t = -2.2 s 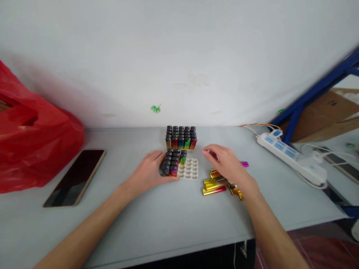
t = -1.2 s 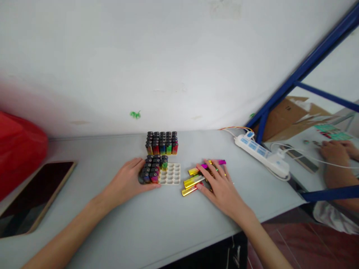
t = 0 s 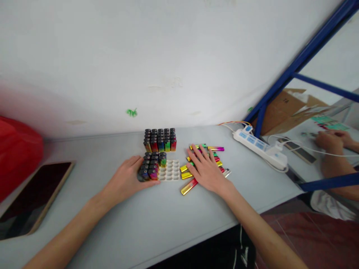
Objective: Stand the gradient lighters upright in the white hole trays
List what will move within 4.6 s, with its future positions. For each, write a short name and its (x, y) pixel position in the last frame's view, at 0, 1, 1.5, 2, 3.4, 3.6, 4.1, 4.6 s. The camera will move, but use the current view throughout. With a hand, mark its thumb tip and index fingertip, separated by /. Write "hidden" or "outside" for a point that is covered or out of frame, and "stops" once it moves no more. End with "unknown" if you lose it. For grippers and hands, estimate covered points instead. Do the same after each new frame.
purple-gold gradient lighter: (216, 149) (221, 136) (179, 156) (180, 160) (162, 167) stops
green-gold gradient lighter: hidden (206, 157) (206, 157) (206, 157) (206, 157) (206, 157) (208, 156) (202, 139)
right hand: (187, 164)/(185, 150) (220, 132)/(221, 130) (165, 153)/(179, 165) (168, 156)/(180, 167) (157, 172)/(169, 173) (172, 159)/(181, 166) (208, 157)/(208, 156) (203, 140)/(205, 135)

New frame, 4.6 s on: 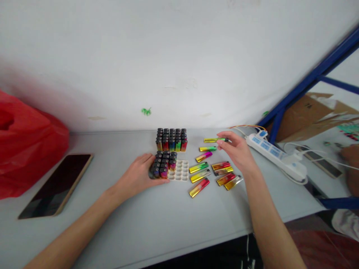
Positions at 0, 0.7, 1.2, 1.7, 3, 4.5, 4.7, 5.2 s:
green-gold gradient lighter: (215, 140) (194, 157) (194, 157) (194, 158) (173, 169) stops
green-gold gradient lighter: (208, 149) (208, 149) (208, 149) (208, 149) hidden (197, 159) (198, 159) (189, 162)
right hand: (216, 142)/(218, 137) (183, 152)/(195, 164) (182, 153)/(192, 165) (185, 155)/(191, 164) (199, 151)/(197, 152) (190, 157)/(199, 167) (189, 156)/(199, 167) (185, 162)/(192, 170)

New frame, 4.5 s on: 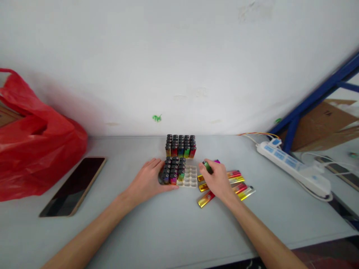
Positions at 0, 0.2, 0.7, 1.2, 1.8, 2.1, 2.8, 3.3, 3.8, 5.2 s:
green-gold gradient lighter: (208, 167) (209, 167) (200, 170) (185, 179) (178, 181) stops
purple-gold gradient lighter: (216, 162) (216, 162) (216, 162) (216, 162) (211, 166) (212, 168) (206, 167) (209, 168) (207, 169) (189, 166)
right hand: (199, 164)/(208, 175) (198, 163)/(209, 175) (195, 169)/(201, 178) (183, 181)/(190, 185) (215, 162)/(211, 159) (215, 169)/(212, 166) (204, 158)/(201, 165) (199, 167)/(208, 176) (197, 166)/(206, 176) (189, 170)/(190, 169)

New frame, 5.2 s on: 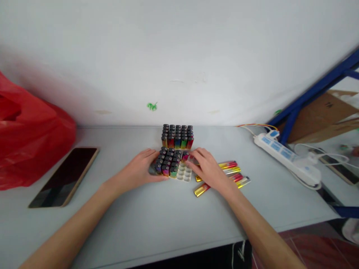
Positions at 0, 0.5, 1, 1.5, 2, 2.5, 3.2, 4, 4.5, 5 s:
red-gold gradient lighter: (228, 164) (227, 166) (226, 153) (197, 156) (203, 157) (200, 159) (196, 158) (185, 160) stops
green-gold gradient lighter: (201, 169) (201, 169) (201, 169) (201, 169) (201, 169) hidden hidden hidden (204, 166) (219, 143)
right hand: (186, 161)/(186, 160) (233, 163)/(228, 160) (230, 153)/(229, 151) (194, 142)/(193, 150) (190, 152)/(202, 164) (188, 155)/(200, 167) (190, 155)/(192, 159) (182, 162)/(192, 168) (207, 167)/(206, 161) (219, 138)/(218, 139)

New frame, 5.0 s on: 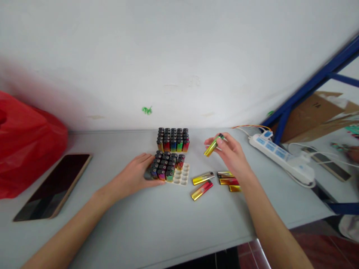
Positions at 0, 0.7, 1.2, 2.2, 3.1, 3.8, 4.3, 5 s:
green-gold gradient lighter: (214, 145) (203, 156) (201, 157) (189, 163) (181, 164) stops
silver-gold gradient lighter: (225, 174) (225, 174) (225, 174) (225, 174) (225, 174) (226, 156) (222, 145) (208, 151)
right hand: (214, 140)/(214, 141) (191, 153)/(204, 165) (190, 153)/(201, 165) (187, 160)/(193, 169) (227, 160)/(223, 158) (227, 159)/(223, 152) (218, 141)/(216, 141) (200, 148)/(207, 160)

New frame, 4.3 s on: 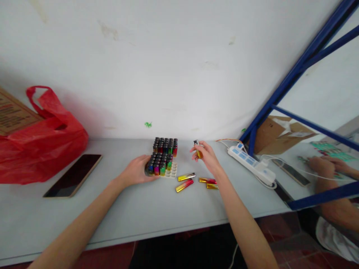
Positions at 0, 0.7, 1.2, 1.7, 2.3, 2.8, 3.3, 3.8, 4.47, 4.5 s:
silver-gold gradient lighter: (198, 149) (190, 154) (187, 156) (181, 164) (172, 167) stops
silver-gold gradient lighter: (213, 187) (213, 187) (213, 187) (213, 187) (213, 187) (213, 187) (216, 187) (208, 154) (185, 159) (185, 159)
right hand: (194, 146)/(196, 147) (183, 151)/(189, 161) (181, 154)/(187, 163) (179, 158)/(183, 166) (169, 166)/(175, 170) (208, 173)/(208, 171) (218, 191)/(216, 187) (206, 153)/(207, 155) (182, 151)/(188, 166) (182, 152)/(187, 166)

